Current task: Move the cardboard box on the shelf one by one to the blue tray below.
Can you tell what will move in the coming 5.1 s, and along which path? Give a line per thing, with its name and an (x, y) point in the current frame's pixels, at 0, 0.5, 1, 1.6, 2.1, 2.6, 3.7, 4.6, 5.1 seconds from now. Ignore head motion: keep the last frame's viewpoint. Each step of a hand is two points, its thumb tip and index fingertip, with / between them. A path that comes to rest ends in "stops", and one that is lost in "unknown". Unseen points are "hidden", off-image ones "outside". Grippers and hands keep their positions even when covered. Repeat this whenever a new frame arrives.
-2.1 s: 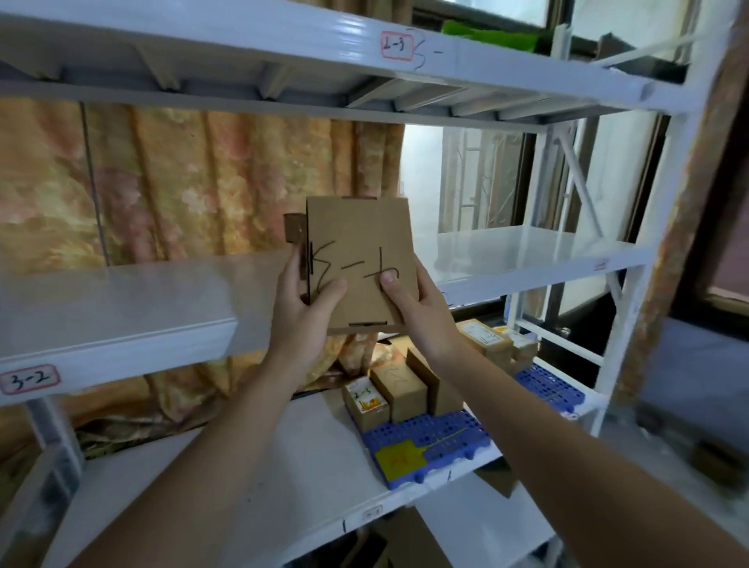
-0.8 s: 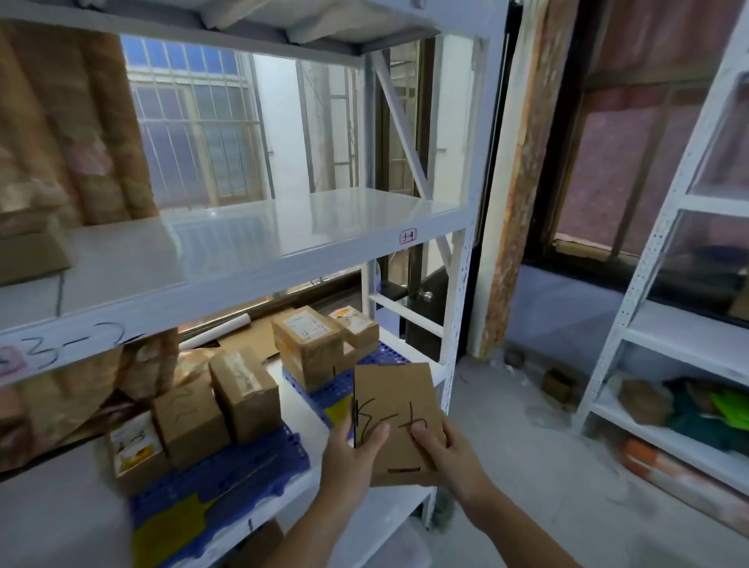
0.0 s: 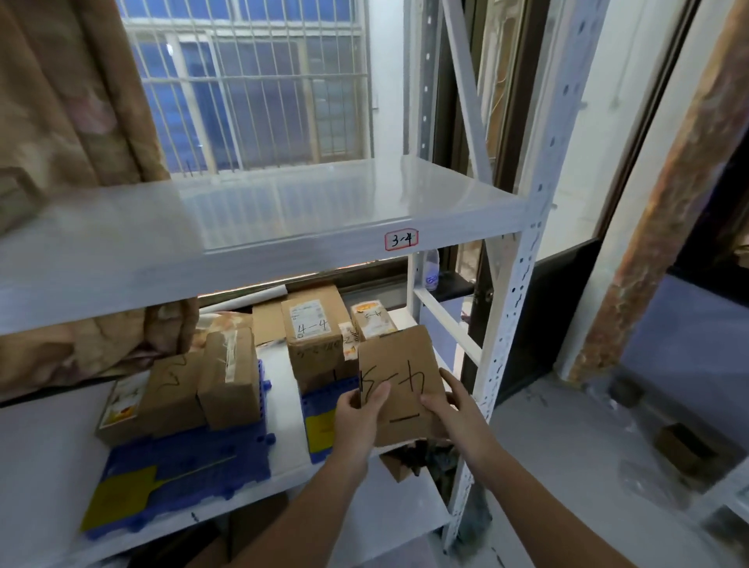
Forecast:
flat cardboard box with large handwritten numbers: (401, 384) (383, 325) (371, 319) (365, 321) (358, 326) (354, 328) (340, 305) stops
left hand: (386, 381)/(370, 388) (367, 334)/(366, 341) (360, 318)/(360, 329) (358, 338)/(357, 337) (358, 340)/(357, 349) (357, 350)/(362, 355) (338, 352)/(337, 365) (257, 443)/(235, 402) outside
right hand: (422, 390)/(435, 368) (388, 328)/(405, 303) (368, 306)/(386, 284) (350, 291)/(364, 290) (341, 300)/(358, 299) (342, 313)/(356, 297) (363, 314)/(373, 295) (309, 409)/(318, 348) outside

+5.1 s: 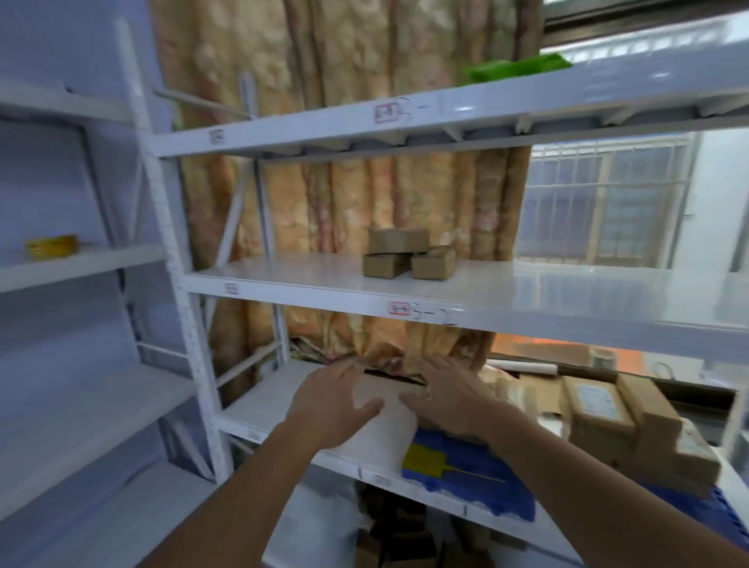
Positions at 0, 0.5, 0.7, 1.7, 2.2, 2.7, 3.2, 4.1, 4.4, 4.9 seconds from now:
small cardboard box with yellow-red sticker: (398, 240) (398, 240) (398, 240) (389, 241) (381, 226) (382, 231) (378, 260) (492, 420) (486, 433) (468, 417)
left hand: (384, 397)/(363, 359) (293, 326)/(283, 304) (309, 300)/(302, 284) (362, 213)/(371, 233) (356, 231)/(365, 223) (348, 223)/(351, 206) (357, 229)/(364, 229) (476, 393)/(485, 380) (476, 403)/(483, 396) (460, 391)/(465, 387)
right hand: (400, 391)/(409, 351) (308, 329)/(324, 297) (315, 292)/(329, 265) (402, 220)/(420, 235) (394, 218)/(402, 214) (395, 225)/(401, 213) (379, 255)/(388, 258) (485, 397)/(496, 409) (477, 406)/(486, 422) (464, 394)/(464, 411)

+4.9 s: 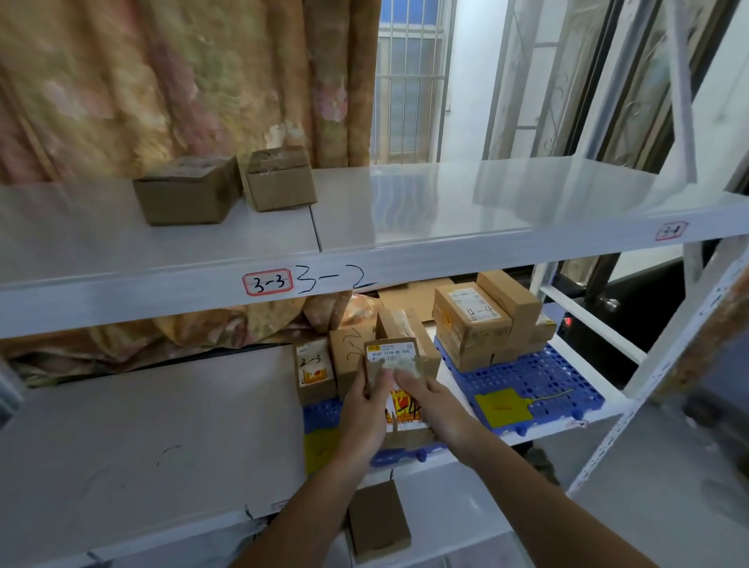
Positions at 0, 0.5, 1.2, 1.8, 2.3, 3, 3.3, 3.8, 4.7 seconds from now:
small cardboard box with yellow-red sticker: (397, 390) (379, 358) (317, 350) (313, 357) (318, 359) (314, 354) stops
left hand: (387, 366)/(382, 354) (372, 336)/(358, 332) (308, 330)/(304, 343) (303, 343)/(298, 347) (303, 347)/(305, 353) (296, 354)/(286, 352) (296, 374)/(288, 349) (268, 446)/(247, 401) outside
right hand: (394, 370)/(390, 385) (380, 334)/(378, 345) (315, 360)/(329, 324) (316, 369)/(325, 341) (322, 365)/(327, 344) (324, 356)/(329, 333) (319, 372)/(323, 338) (329, 438)/(335, 382) (88, 443)/(113, 360)

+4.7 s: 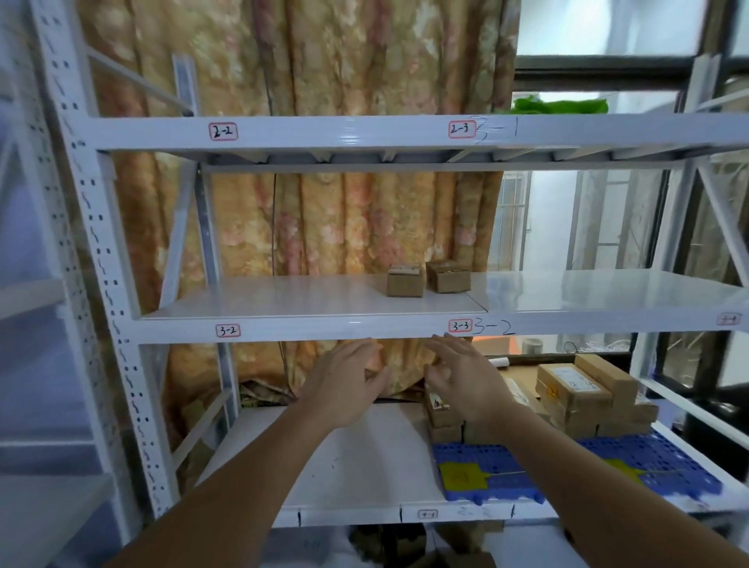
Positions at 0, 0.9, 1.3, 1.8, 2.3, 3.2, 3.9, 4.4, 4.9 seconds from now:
small cardboard box with white 4-4 label: (406, 281) (406, 281) (405, 279) (402, 280) (400, 255) (408, 256) (477, 303) (545, 394) (505, 417)
left hand: (388, 363)/(378, 338) (395, 302)/(382, 286) (398, 272)/(389, 273) (394, 259)/(390, 289) (397, 267)/(392, 264) (399, 256)/(392, 241) (456, 311)/(441, 276) (546, 397)/(523, 362) (507, 416)/(491, 395)
right hand: (426, 364)/(424, 339) (418, 300)/(427, 282) (408, 272)/(419, 282) (405, 264)/(419, 271) (395, 271)/(412, 255) (403, 258)/(408, 263) (466, 300)/(472, 299) (553, 390)/(552, 383) (510, 408)/(511, 415)

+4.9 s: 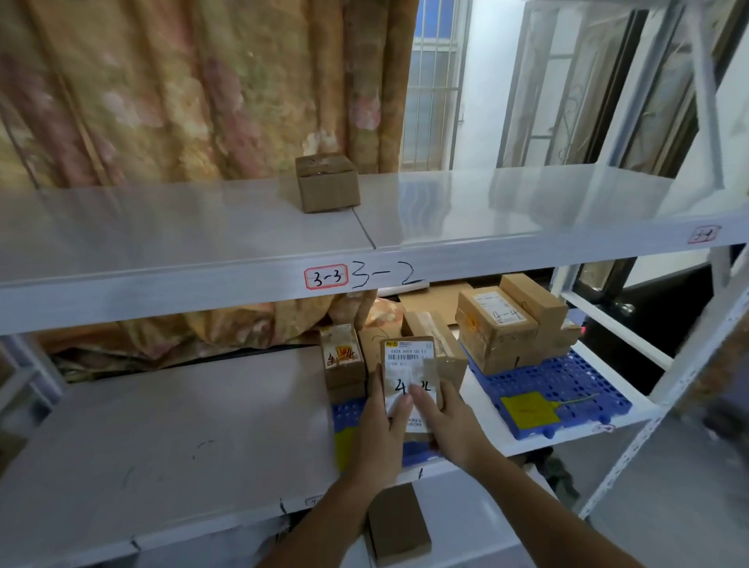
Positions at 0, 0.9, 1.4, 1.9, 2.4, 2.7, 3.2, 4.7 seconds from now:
small cardboard box with white 4-4 label: (411, 383) (379, 336) (375, 346) (376, 348) (380, 337) stops
left hand: (410, 394)/(391, 361) (379, 330)/(364, 323) (373, 335)/(361, 336) (374, 338)/(362, 338) (371, 344)/(362, 336) (363, 356)/(351, 336) (384, 409)/(360, 373) (333, 196)/(314, 203)
right hand: (413, 384)/(417, 385) (384, 330)/(397, 313) (384, 337)/(385, 331) (388, 339)/(388, 344) (380, 344)/(388, 323) (381, 366)/(384, 335) (422, 430)/(422, 388) (343, 189)/(353, 172)

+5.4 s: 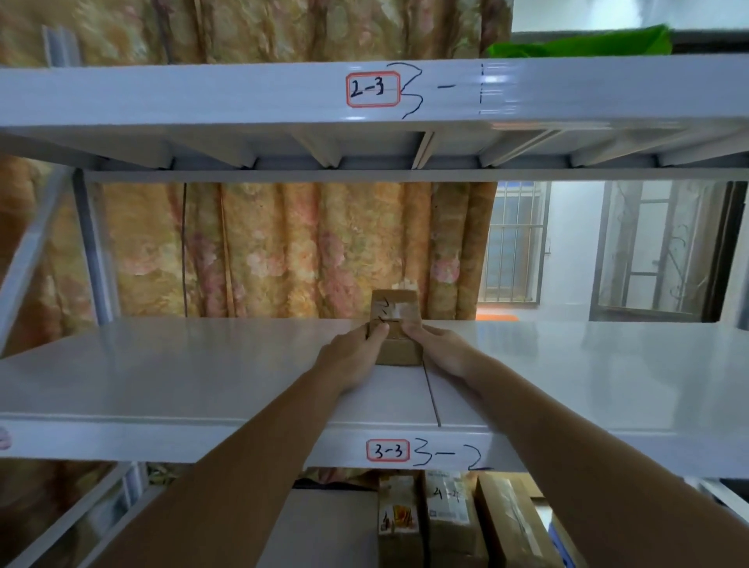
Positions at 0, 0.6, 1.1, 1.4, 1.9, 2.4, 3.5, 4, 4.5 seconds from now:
small taped cardboard box with handwriting: (396, 326) (409, 308) (457, 376) (512, 437) outside outside (540, 504) (498, 510) (495, 516)
left hand: (385, 321)/(382, 332) (406, 313)/(388, 283) (455, 393)/(421, 333) (516, 473)/(464, 389) outside outside/(616, 563) (536, 490)/(507, 481) (484, 483)/(477, 515) (481, 489)/(477, 513)
right hand: (405, 321)/(404, 333) (417, 310)/(430, 294) (480, 384)/(492, 337) (540, 468)/(555, 405) outside outside (557, 507)/(553, 477) (514, 491)/(511, 494) (507, 494)/(509, 502)

